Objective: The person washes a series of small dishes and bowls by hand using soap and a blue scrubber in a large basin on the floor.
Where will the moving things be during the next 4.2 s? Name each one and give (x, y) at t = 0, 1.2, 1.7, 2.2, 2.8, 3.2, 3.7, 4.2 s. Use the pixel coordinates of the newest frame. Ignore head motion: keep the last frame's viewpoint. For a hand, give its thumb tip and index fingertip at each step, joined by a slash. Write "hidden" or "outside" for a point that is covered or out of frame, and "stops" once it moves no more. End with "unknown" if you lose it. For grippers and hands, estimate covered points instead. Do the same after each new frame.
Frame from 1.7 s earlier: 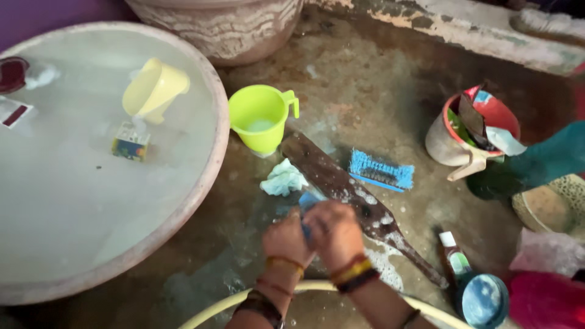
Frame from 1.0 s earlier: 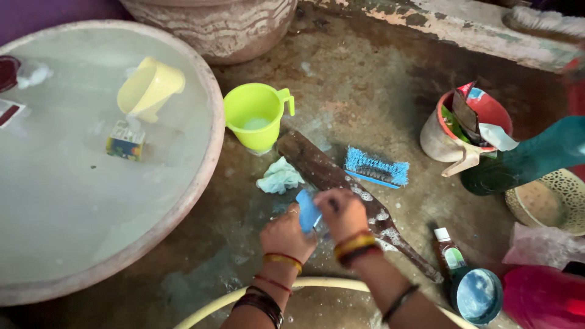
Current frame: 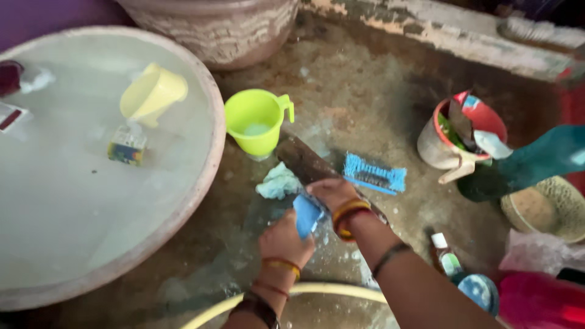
blue plastic soap dish: (307, 215) (312, 227) (312, 218) (308, 228) (318, 210) (312, 218) (309, 216) (305, 227)
dark grey scrubbing pad: (315, 198) (330, 210) (330, 195) (319, 213) (303, 239) (303, 228) (304, 214) hidden
left hand: (310, 234)/(297, 218) (332, 240)/(306, 207) (329, 237)/(308, 212) (328, 244)/(307, 222) (322, 238)/(304, 221) (327, 241)/(304, 219) (317, 229)/(296, 205) (322, 242)/(298, 219)
right hand: (309, 189)/(307, 187) (321, 210)/(322, 195) (316, 193)/(317, 184) (314, 208)/(315, 199) (303, 241)/(303, 226) (316, 187)/(319, 184) (309, 224)/(309, 208) (310, 219)/(308, 208)

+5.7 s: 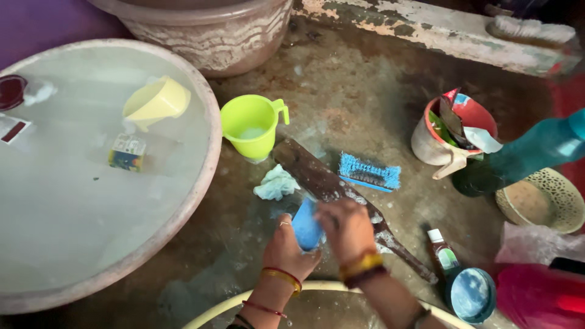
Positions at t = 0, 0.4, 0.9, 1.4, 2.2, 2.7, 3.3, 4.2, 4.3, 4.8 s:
blue plastic soap dish: (307, 226) (305, 228) (306, 211) (315, 222) (306, 232) (301, 227) (307, 224) (305, 217) (300, 228) (304, 228)
dark grey scrubbing pad: (332, 220) (316, 229) (295, 239) (345, 213) (333, 225) (323, 223) hidden hidden hidden (330, 225)
left hand: (319, 246)/(292, 222) (318, 247)/(292, 222) (319, 245)/(292, 220) (326, 250)/(293, 214) (315, 256)/(294, 222) (306, 246)/(287, 220) stops
right hand: (321, 216)/(317, 207) (310, 216)/(308, 209) (306, 227)/(303, 217) (346, 197)/(340, 199) (315, 224)/(314, 217) (309, 221)/(308, 214) (306, 251)/(305, 243) (300, 250)/(296, 243) (307, 226)/(304, 223) (317, 220)/(314, 214)

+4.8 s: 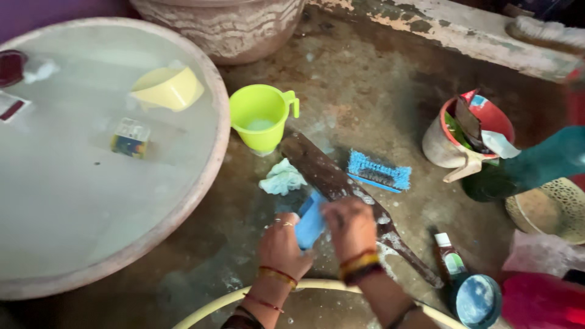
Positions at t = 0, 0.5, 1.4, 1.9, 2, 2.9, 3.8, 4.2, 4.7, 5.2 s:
dark grey scrubbing pad: (337, 219) (342, 217) hidden hidden hidden (330, 244) (340, 228) (341, 224) (337, 225) (343, 230)
left hand: (311, 240)/(296, 217) (309, 244)/(300, 220) (308, 240)/(295, 222) (308, 242)/(294, 221) (305, 241)/(294, 219) (302, 229)/(304, 223) (302, 228)/(306, 223) (298, 228)/(305, 219) (299, 226)/(303, 217) (304, 223)/(298, 201)
right hand: (324, 213)/(322, 207) (333, 213)/(330, 213) (311, 226)/(308, 222) (313, 234)/(308, 228) (319, 217)/(315, 211) (322, 235)/(320, 231) (327, 219)/(325, 216) (327, 220)/(327, 217) (325, 219)/(323, 218) (346, 205)/(343, 203)

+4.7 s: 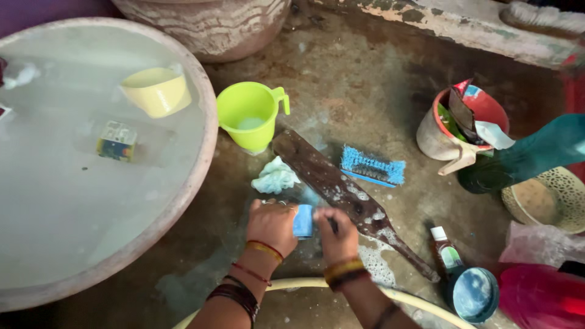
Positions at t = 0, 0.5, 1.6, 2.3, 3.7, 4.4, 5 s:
blue plastic soap dish: (302, 221) (307, 211) (311, 219) (309, 217) (306, 215) (303, 218) (301, 222)
dark grey scrubbing pad: (332, 225) (338, 229) (341, 207) (348, 216) (316, 237) (338, 220) (329, 227)
left hand: (294, 226)/(297, 217) (299, 223)/(293, 202) (308, 232)/(297, 211) (304, 234)/(292, 213) (306, 229)/(293, 215) (299, 231)/(286, 212) (299, 232)/(286, 217)
right hand: (320, 219)/(318, 218) (341, 204)/(338, 203) (321, 198)/(321, 195) (328, 211)/(326, 210) (311, 226)/(308, 226) (323, 215)/(322, 213) (315, 220)/(312, 216)

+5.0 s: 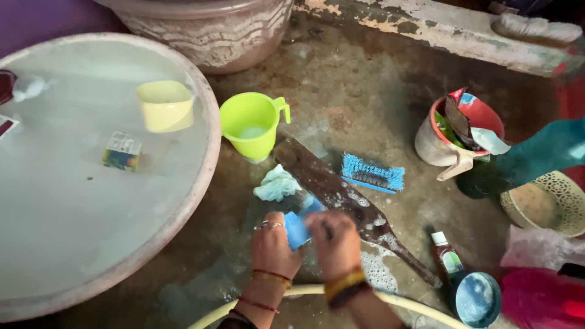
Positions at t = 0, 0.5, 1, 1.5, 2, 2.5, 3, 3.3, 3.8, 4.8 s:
blue plastic soap dish: (299, 226) (299, 226) (290, 229) (299, 222) (305, 223) (279, 213) (279, 213) (279, 213) (275, 213) (282, 218)
dark grey scrubbing pad: (326, 230) (335, 213) (333, 227) (321, 221) (328, 208) (336, 212) (298, 209) (297, 204) (292, 193) hidden
left hand: (297, 236)/(284, 221) (294, 238)/(280, 225) (283, 244)/(257, 209) (288, 227)/(292, 222) (289, 231)/(291, 224) (262, 199)/(259, 186) (174, 152)/(186, 156) (283, 174)/(289, 178) (260, 213)/(259, 199) (257, 209)/(256, 211)
right hand: (312, 223)/(309, 219) (321, 205)/(321, 203) (330, 209)/(331, 206) (305, 212)/(308, 209) (315, 204)/(314, 205) (347, 196)/(338, 195) (305, 190)/(294, 194) (297, 196)/(289, 190) (290, 208)/(288, 206) (283, 237)/(270, 230)

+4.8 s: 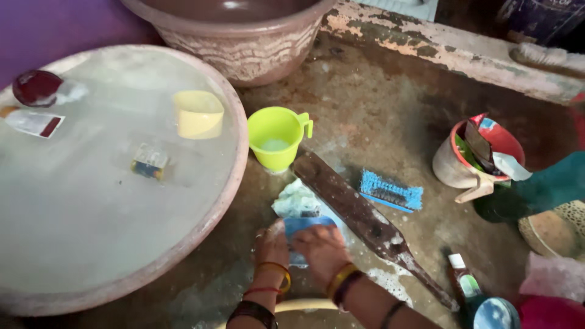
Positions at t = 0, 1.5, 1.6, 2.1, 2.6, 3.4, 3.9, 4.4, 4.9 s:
blue plastic soap dish: (305, 234) (310, 241) (312, 242) (310, 242) (339, 236) (342, 233) (339, 216) (175, 173) (131, 181)
left hand: (281, 223)/(278, 225) (281, 233)/(282, 226) (277, 230)/(279, 226) (287, 235)/(284, 228) (330, 215)/(329, 209) (356, 228)/(345, 216) (348, 233)/(342, 190) (223, 154)/(213, 113) (320, 207)/(314, 164)
right hand: (307, 255)/(294, 246) (311, 270)/(308, 272) (305, 272)/(293, 268) (316, 261)/(307, 240) (322, 266)/(310, 249) (333, 279)/(323, 262) (367, 266)/(360, 250) (359, 245)/(361, 228) (375, 296)/(376, 262)

